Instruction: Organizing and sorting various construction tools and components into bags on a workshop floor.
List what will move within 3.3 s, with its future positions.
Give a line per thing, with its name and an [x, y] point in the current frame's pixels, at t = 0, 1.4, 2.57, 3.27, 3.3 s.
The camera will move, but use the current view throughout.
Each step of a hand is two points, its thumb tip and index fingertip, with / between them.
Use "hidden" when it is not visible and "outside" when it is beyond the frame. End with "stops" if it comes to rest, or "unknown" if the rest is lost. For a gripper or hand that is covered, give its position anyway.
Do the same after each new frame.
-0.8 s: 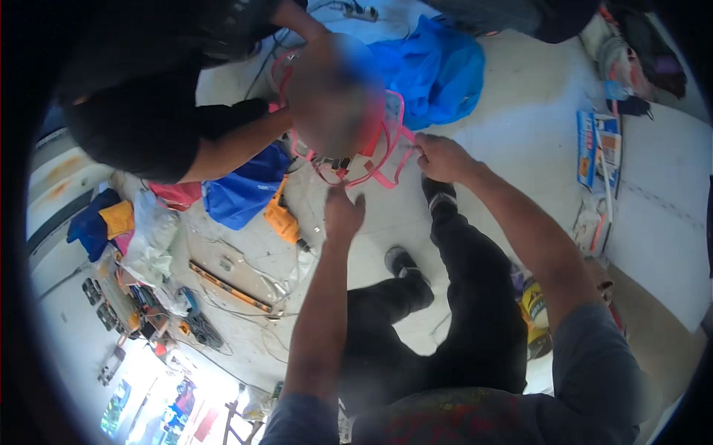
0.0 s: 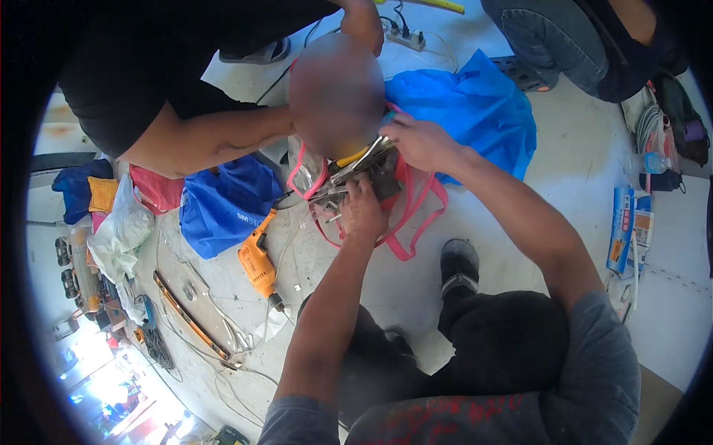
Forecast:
tan abrasive disc: hidden [340, 133] [377, 242] [345, 241] [331, 256]
dark gray cutting disc: hidden hidden hidden [362, 213] [345, 229]
long green-handled screwdriver: hidden [372, 132] [370, 143] [428, 167] [437, 175]
bunch of pliers: [370, 156] [457, 218] stops
left hand: [381, 206]/[362, 181] [455, 265]/[457, 247] [352, 235]/[355, 237] [331, 226]/[332, 218] [317, 237]/[312, 221]
right hand: [400, 138]/[389, 130] [390, 179]/[373, 164] [404, 163]/[406, 153] [458, 187]/[460, 190] [474, 195]/[474, 196]

